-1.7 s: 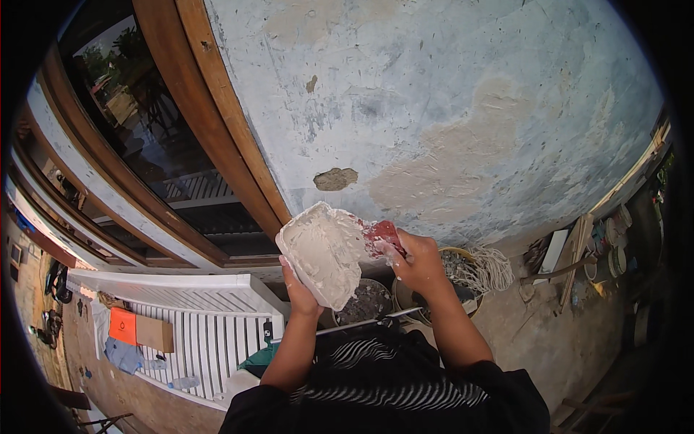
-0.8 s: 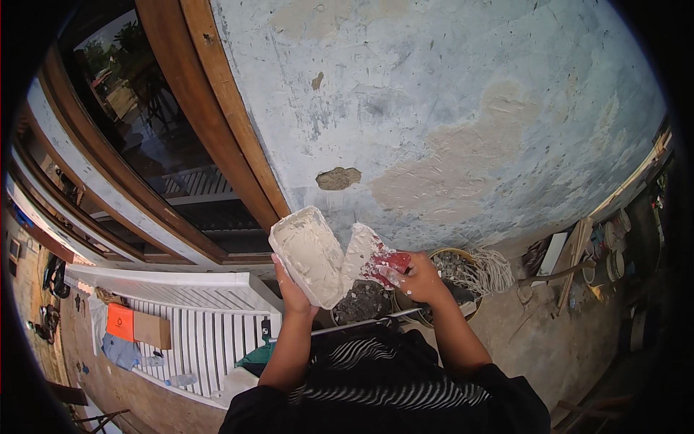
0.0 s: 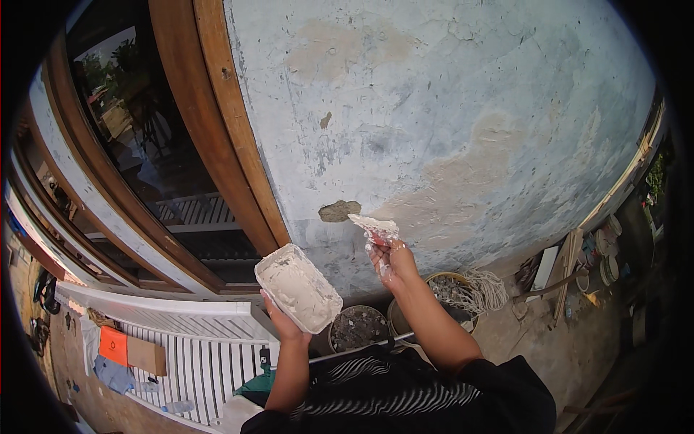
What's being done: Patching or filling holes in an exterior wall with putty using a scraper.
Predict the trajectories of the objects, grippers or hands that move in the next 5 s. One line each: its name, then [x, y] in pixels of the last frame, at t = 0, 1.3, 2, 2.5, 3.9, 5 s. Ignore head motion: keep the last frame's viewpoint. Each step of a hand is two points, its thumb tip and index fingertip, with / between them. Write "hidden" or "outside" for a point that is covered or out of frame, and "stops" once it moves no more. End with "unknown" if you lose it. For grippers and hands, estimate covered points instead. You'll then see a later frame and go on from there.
white plastic putty tub: [298, 289] [300, 289] [300, 288] [299, 288] [293, 297] [281, 301]
red putty scraper: [375, 230] [371, 209] [367, 213] [362, 223] [353, 258] [369, 190]
right hand: [383, 232]/[377, 231] [386, 203]/[379, 200] [380, 210]/[374, 206] [371, 234]/[364, 228] [359, 261]/[353, 262] [391, 185]/[379, 185]

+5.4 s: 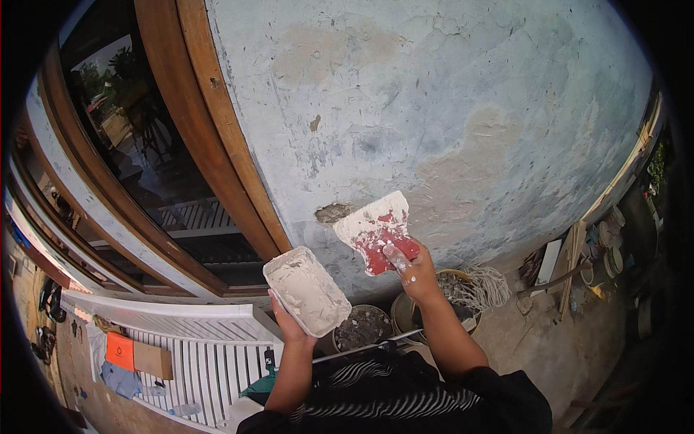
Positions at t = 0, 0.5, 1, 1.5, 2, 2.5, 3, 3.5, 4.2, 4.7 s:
white plastic putty tub: [299, 297] [324, 291] [331, 294] [339, 299] [337, 295] [336, 299] [310, 294] [292, 296] [281, 301] [285, 294]
red putty scraper: [376, 231] [372, 269] [355, 276] [355, 279] [356, 282] [353, 283] [372, 256] [343, 237] [343, 210] [331, 252]
right hand: [387, 248]/[383, 238] [385, 270]/[383, 260] [360, 277]/[360, 265] [356, 274]/[350, 261] [357, 277]/[351, 266] [355, 277]/[345, 267] [384, 255]/[376, 247] [349, 241]/[349, 231] [359, 207]/[352, 200] [344, 255]/[335, 250]

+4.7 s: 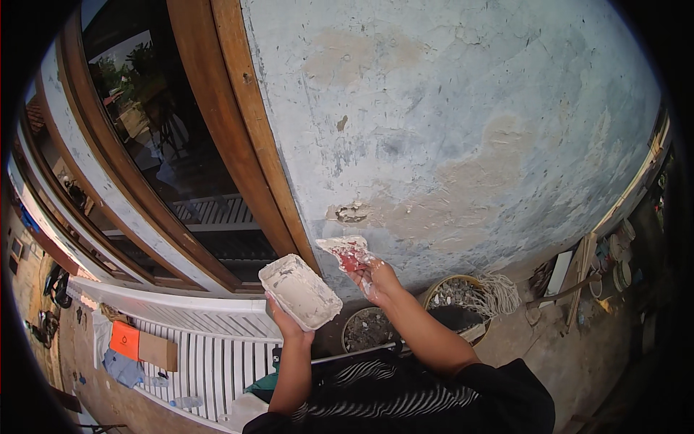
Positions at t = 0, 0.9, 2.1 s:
white plastic putty tub: [300, 292] [287, 302] [296, 296]
red putty scraper: [348, 253] [388, 219] [358, 236]
left hand: [266, 293]/[284, 275] [255, 305]/[271, 286] [262, 297]/[280, 279]
right hand: [361, 256]/[352, 251] [395, 232]/[389, 227] [372, 239]/[363, 235]

